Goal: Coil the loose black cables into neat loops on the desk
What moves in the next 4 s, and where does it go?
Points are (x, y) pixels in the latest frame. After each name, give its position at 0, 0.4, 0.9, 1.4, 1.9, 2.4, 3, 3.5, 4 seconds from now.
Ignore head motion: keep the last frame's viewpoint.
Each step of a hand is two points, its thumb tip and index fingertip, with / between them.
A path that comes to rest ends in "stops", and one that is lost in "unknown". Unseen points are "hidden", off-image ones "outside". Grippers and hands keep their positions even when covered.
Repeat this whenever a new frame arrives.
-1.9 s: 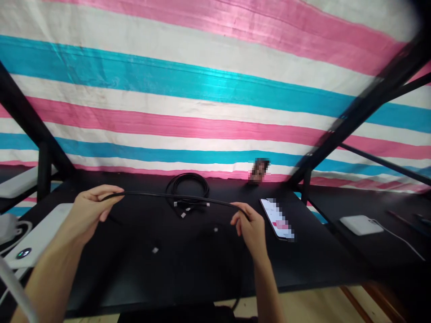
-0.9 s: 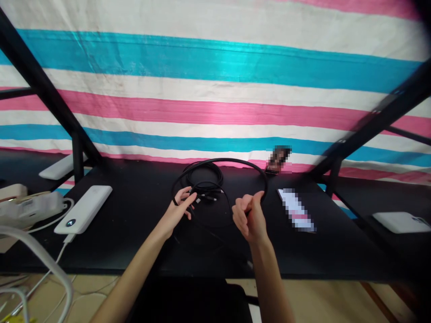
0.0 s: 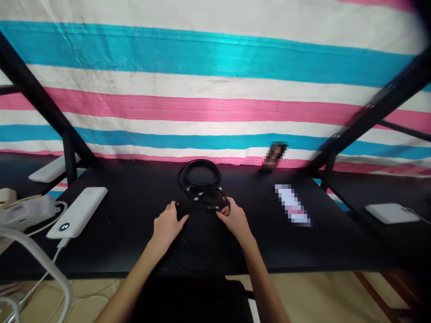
single black cable: (201, 226) (201, 219) (204, 219) (205, 201) (210, 219) (207, 208) (200, 232) (201, 217) (200, 208)
left hand: (184, 212)/(178, 205) (184, 202)/(184, 198) (203, 209)/(201, 199) (179, 190)/(164, 212) (188, 203)/(189, 230) (185, 203)/(183, 209) (209, 208)/(203, 230) (186, 191)/(163, 215) (174, 182)/(160, 207)
right hand: (219, 213)/(221, 200) (229, 213)/(229, 209) (207, 214)/(211, 214) (228, 194)/(239, 214) (226, 216)/(218, 194) (235, 199)/(232, 194) (207, 213)/(198, 205) (217, 201)/(211, 204) (228, 188)/(235, 211)

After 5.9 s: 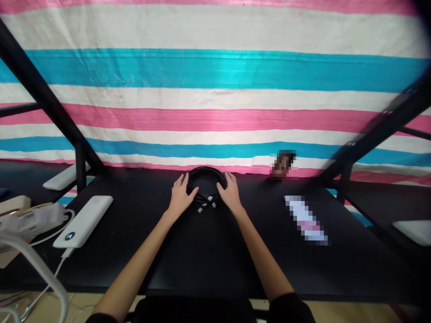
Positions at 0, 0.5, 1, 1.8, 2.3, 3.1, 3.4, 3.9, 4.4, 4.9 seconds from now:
bundle of coiled black cables: (205, 187) (205, 187) (205, 187) (206, 188) (205, 188) (203, 204) (194, 195) (203, 193) (207, 193) (207, 184)
left hand: (197, 188)/(189, 174) (206, 195)/(207, 188) (177, 179)/(175, 178) (195, 186)/(191, 188) (190, 185)/(188, 190) (190, 198)/(187, 203) (183, 182)/(173, 193) (195, 184)/(184, 176) (210, 220)/(214, 202) (203, 198)/(205, 194)
right hand: (218, 183)/(223, 171) (216, 189)/(214, 181) (225, 184)/(230, 179) (220, 193)/(221, 183) (218, 183)/(222, 178) (212, 191)/(214, 198) (212, 188)/(209, 195) (217, 188)/(214, 195) (226, 187)/(228, 182) (232, 185)/(232, 179)

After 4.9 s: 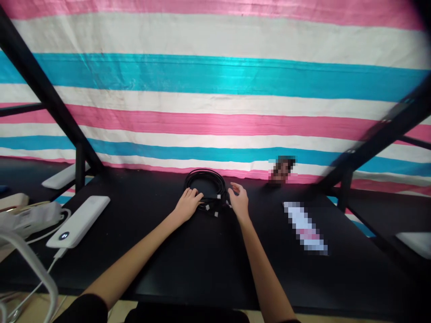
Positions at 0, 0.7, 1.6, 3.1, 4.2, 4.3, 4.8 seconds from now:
left hand: (200, 201)/(202, 198) (203, 207)/(205, 201) (171, 198)/(169, 199) (172, 198)/(168, 199) unknown
right hand: (230, 189)/(231, 183) (224, 190)/(225, 187) (235, 197)/(235, 194) stops

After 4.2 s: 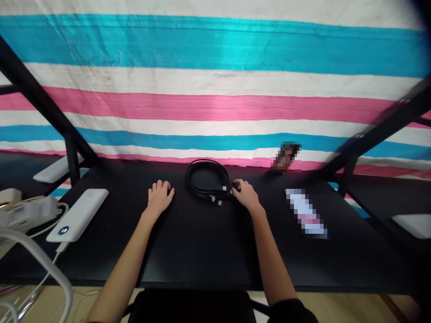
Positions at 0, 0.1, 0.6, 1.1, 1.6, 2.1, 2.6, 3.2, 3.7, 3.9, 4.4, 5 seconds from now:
single black cable: hidden hidden hidden hidden hidden hidden hidden hidden (125, 160) (105, 153) (168, 178) (219, 208)
bundle of coiled black cables: (207, 179) (207, 179) (207, 179) (213, 180) (209, 180) (208, 181) (160, 180) (139, 177) (136, 180) stops
right hand: (234, 188)/(234, 183) (234, 188)/(234, 183) (235, 189)/(235, 183) (234, 189)/(235, 184) (234, 189)/(234, 183) (234, 189)/(234, 184) (235, 189)/(234, 183) (230, 190)/(229, 184) (228, 189)/(227, 185) (228, 189)/(227, 185) (204, 187)/(196, 177) (263, 221)/(252, 216)

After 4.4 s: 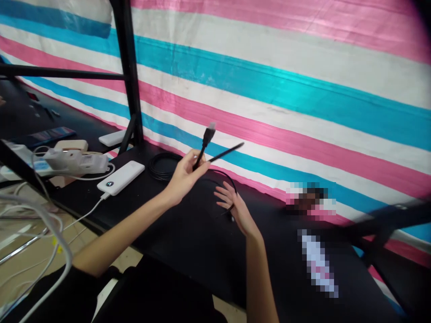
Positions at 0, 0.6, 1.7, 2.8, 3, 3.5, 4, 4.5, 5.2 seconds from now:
single black cable: (219, 170) (237, 215) (247, 206) (255, 183) (254, 191) (257, 214) (244, 216) (242, 201) (233, 203)
left hand: (211, 162)/(203, 162) (184, 189)/(177, 193) (186, 193)/(171, 168) unknown
right hand: (232, 191)/(224, 182) (276, 243)/(264, 236) (275, 225)/(267, 230) (345, 270)/(334, 271) (316, 245)/(304, 235) (383, 242)/(386, 242) (362, 223)/(348, 235) (304, 211)/(295, 220) (240, 198)/(231, 197)

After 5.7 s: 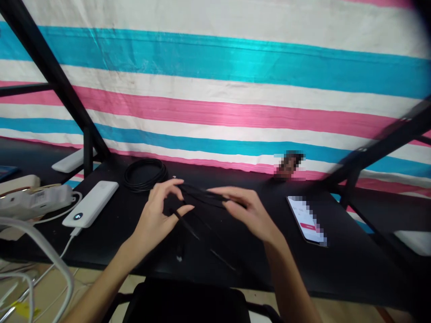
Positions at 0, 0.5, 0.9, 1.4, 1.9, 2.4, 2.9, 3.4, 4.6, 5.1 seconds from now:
single black cable: (204, 205) (208, 203) (211, 206) (219, 235) (215, 220) (203, 205) (211, 195) (206, 200) (208, 180) (209, 180)
left hand: (189, 204)/(183, 186) (199, 195)/(192, 198) (189, 182)/(189, 197) (223, 207)/(219, 226) (191, 191)/(164, 211) (166, 179)/(158, 207) (194, 194)/(187, 221) (196, 202)/(186, 196) (201, 194)/(207, 189) (167, 181)/(161, 174)
right hand: (220, 202)/(210, 191) (230, 199)/(224, 200) (234, 191)/(230, 190) (224, 210)/(212, 205) (229, 221)/(244, 233) (231, 212)/(242, 227) (231, 202)/(236, 223) (222, 205)/(221, 211) (244, 225)/(239, 222) (244, 225)/(240, 223)

